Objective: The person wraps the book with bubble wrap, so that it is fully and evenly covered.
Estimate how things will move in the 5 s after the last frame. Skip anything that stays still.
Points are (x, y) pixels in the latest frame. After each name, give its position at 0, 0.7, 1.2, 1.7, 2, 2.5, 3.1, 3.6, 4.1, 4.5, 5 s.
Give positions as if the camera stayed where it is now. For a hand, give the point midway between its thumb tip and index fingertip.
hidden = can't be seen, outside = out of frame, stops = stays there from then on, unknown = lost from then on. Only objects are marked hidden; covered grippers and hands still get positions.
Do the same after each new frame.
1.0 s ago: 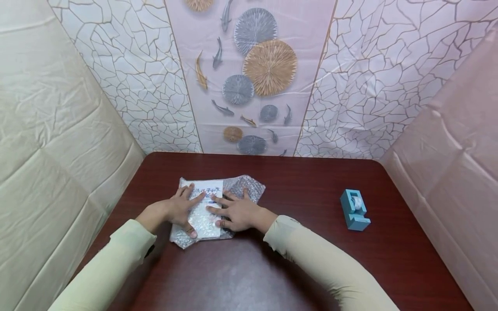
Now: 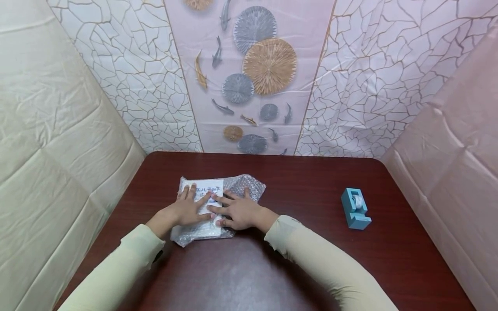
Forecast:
sheet of bubble wrap: (216, 207) (216, 208) (216, 208) (217, 208) (216, 207) (217, 207) (214, 206) (209, 206) (206, 206) (203, 206) (202, 207)

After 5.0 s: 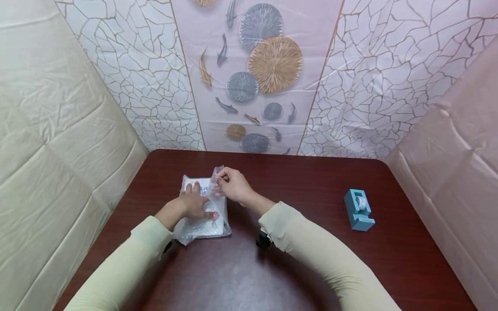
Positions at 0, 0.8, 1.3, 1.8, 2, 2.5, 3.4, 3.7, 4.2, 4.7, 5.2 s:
right hand: (222, 180) (216, 189) (214, 194) (214, 198) stops

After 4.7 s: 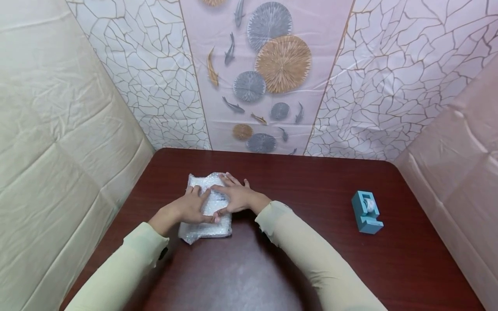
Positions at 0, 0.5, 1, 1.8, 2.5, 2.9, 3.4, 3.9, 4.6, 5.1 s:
left hand: (221, 202) (219, 205) (213, 210) (213, 212) (214, 210) (218, 205) (218, 207) stops

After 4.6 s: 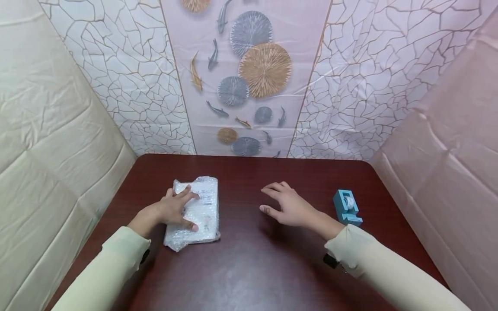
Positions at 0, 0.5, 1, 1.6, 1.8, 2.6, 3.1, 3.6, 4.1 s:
right hand: (265, 199) (286, 201) (304, 202) (325, 206) (331, 208) (350, 215) (358, 218) stops

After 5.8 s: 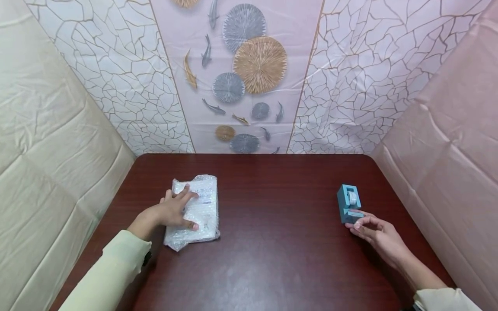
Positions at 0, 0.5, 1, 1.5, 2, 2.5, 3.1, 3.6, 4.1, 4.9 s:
piece of clear tape: (356, 219) (355, 218) (354, 219) (352, 220) (350, 223) (354, 221) (357, 219) (359, 217) (353, 211) (338, 209)
right hand: (357, 226) (355, 223) (355, 223) (354, 223) (352, 227) (356, 224) (358, 221) (362, 216) (358, 209) (343, 207)

